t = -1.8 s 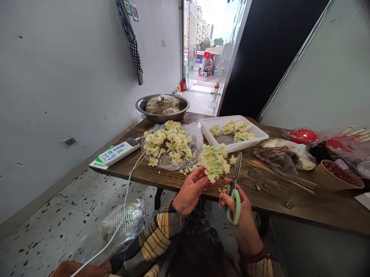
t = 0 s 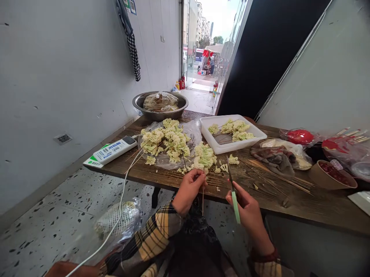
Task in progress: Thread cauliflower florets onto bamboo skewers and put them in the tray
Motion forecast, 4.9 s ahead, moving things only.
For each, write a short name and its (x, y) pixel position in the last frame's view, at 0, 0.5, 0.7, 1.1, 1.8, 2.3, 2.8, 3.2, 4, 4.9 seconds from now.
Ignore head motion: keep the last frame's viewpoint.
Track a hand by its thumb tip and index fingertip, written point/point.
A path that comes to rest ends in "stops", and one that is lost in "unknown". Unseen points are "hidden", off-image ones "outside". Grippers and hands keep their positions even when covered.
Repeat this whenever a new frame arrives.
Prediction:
green-handled scissors: (233, 191) (231, 180) (235, 179) (232, 178) (229, 179) (227, 178) (229, 173) (229, 183) (225, 181) (230, 185)
bamboo skewer with cauliflower florets: (204, 157) (211, 153) (213, 154) (215, 155) (217, 157) (215, 156) (214, 158) (215, 156) (216, 157) (212, 156)
left hand: (208, 174)/(205, 178) (205, 168)/(205, 171) (207, 169)/(207, 173) (208, 172)/(210, 175) stops
right hand: (227, 196)/(228, 181) (234, 189)/(231, 173) (238, 187)/(234, 171) (235, 186)/(232, 171) (230, 187)/(228, 173) (227, 185)/(226, 172) (227, 179)/(227, 168) (228, 192)/(228, 176) (223, 187)/(223, 176) (228, 194)/(227, 179)

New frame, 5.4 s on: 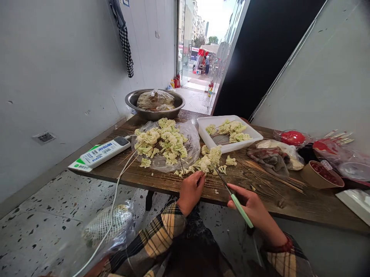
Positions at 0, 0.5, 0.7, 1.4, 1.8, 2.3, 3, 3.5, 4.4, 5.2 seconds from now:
green-handled scissors: (232, 195) (238, 196) (236, 197) (234, 194) (238, 198) (242, 189) (245, 186) (249, 171) (242, 168) (239, 165)
bamboo skewer with cauliflower florets: (211, 158) (212, 159) (209, 156) (211, 159) (211, 158) (213, 155) (212, 152) (219, 156) (212, 158) (216, 164)
left hand: (204, 177)/(208, 176) (203, 175)/(205, 176) (202, 173)/(204, 175) (204, 176)/(207, 176) (202, 175)/(204, 176) (203, 172)/(204, 171) (206, 168)/(205, 170) (212, 171)/(210, 174) (205, 173)/(204, 176) (207, 182)/(207, 185)
right hand: (228, 201)/(224, 185) (233, 201)/(230, 187) (232, 203)/(229, 189) (228, 198)/(225, 183) (233, 205)/(230, 189) (234, 195)/(230, 181) (241, 191)/(235, 177) (240, 175)/(240, 164) (234, 171)/(240, 161) (228, 170)/(232, 161)

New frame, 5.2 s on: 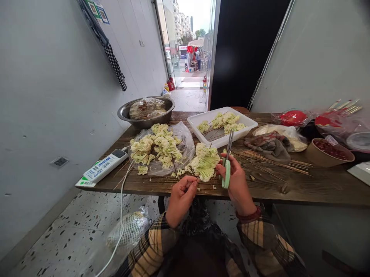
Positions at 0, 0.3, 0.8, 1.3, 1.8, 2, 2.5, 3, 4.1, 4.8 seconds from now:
green-handled scissors: (228, 159) (228, 161) (225, 165) (226, 195) (223, 193) (223, 193) (239, 186) (235, 179) (232, 183) (232, 183)
bamboo skewer with cauliflower florets: (205, 162) (207, 164) (204, 171) (196, 166) (197, 165) (197, 165) (190, 165) (188, 166) (200, 165) (206, 165)
left hand: (197, 181)/(199, 184) (201, 184)/(202, 186) (199, 182)/(200, 188) (191, 178)/(191, 184) (194, 180)/(193, 186) (194, 180)/(193, 186) (187, 177)/(186, 182) (184, 177)/(184, 185) (197, 177)/(199, 178) (205, 178)/(205, 173)
right hand: (216, 166)/(221, 156) (218, 167)/(222, 157) (215, 172)/(219, 160) (231, 202)/(224, 182) (231, 199)/(222, 183) (231, 200)/(220, 183) (237, 190)/(234, 174) (242, 185)/(237, 174) (213, 179)/(205, 170) (202, 174)/(205, 165)

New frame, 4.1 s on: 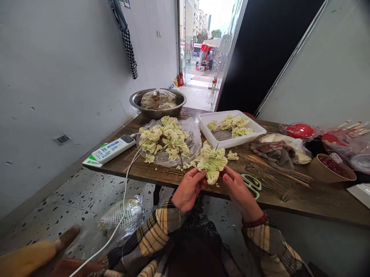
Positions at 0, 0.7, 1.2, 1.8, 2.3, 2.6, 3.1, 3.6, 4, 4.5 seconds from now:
green-handled scissors: (247, 182) (247, 182) (247, 182) (247, 182) (247, 182) (247, 182) (235, 181) (241, 184) (216, 199) (207, 194)
bamboo skewer with cauliflower florets: (212, 160) (216, 161) (238, 148) (283, 132) (254, 165) stops
small cauliflower floret: (212, 178) (215, 180) (217, 186) (206, 177) (205, 174) (205, 171) (199, 169) (195, 169) stops
left hand: (207, 171)/(207, 172) (215, 172)/(214, 169) (215, 179)/(214, 181) (203, 171)/(203, 172) (201, 168)/(202, 169) (204, 173)/(203, 166) (198, 170)/(197, 170) (194, 171)/(198, 165) (194, 173)/(195, 168) (193, 174)/(195, 171)
right hand: (223, 175)/(214, 166) (212, 169)/(214, 161) (233, 153)/(237, 152) (274, 138)/(277, 138) (256, 170)/(257, 167) (260, 176)/(257, 166) (246, 186)/(241, 175) (252, 191)/(250, 174) (229, 207)/(226, 184) (216, 208)/(213, 183)

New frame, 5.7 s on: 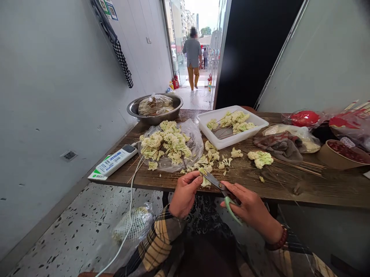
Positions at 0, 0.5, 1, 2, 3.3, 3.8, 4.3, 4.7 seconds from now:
green-handled scissors: (225, 193) (224, 189) (229, 184) (235, 177) (235, 174) stops
small cauliflower floret: (205, 179) (205, 175) (203, 170) (201, 169) (204, 178) (209, 179) (208, 177) (203, 172)
left hand: (205, 177)/(206, 175) (204, 174)/(203, 172) (201, 169)/(203, 167) (202, 169)/(198, 168) (200, 178)/(203, 169) (210, 189)/(206, 173) (206, 180)/(206, 171) (199, 173)/(199, 169)
right hand: (224, 202)/(220, 183) (223, 198)/(220, 178) (224, 187)/(221, 173) (237, 183)/(233, 169) (212, 178)/(209, 174) (216, 179)/(212, 173) (219, 178)/(214, 170) (260, 176)/(257, 166)

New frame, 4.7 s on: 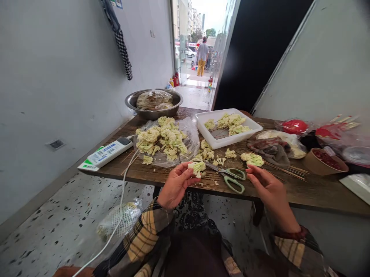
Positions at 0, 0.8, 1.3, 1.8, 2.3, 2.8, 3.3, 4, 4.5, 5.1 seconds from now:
bamboo skewer with cauliflower florets: (253, 160) (253, 159) (270, 161) (211, 172) (208, 168) (207, 170) (207, 169) (207, 171) stops
small cauliflower floret: (197, 168) (202, 166) (200, 164) (196, 157) (195, 155) (194, 157) (194, 157) (196, 158) stops
left hand: (193, 169)/(193, 165) (200, 169)/(200, 160) (201, 170)/(199, 160) (194, 161)/(191, 153) (193, 159)/(191, 152) (189, 156)/(191, 151) (193, 155)/(194, 155) (197, 159)/(194, 156) (195, 162)/(191, 154) (194, 165)/(196, 159)
right hand: (250, 175)/(248, 166) (257, 170)/(253, 169) (270, 183)/(269, 177) (221, 187)/(216, 185) (218, 181)/(213, 180) (217, 182)/(213, 182) (217, 181)/(213, 182) (217, 184)/(212, 184) stops

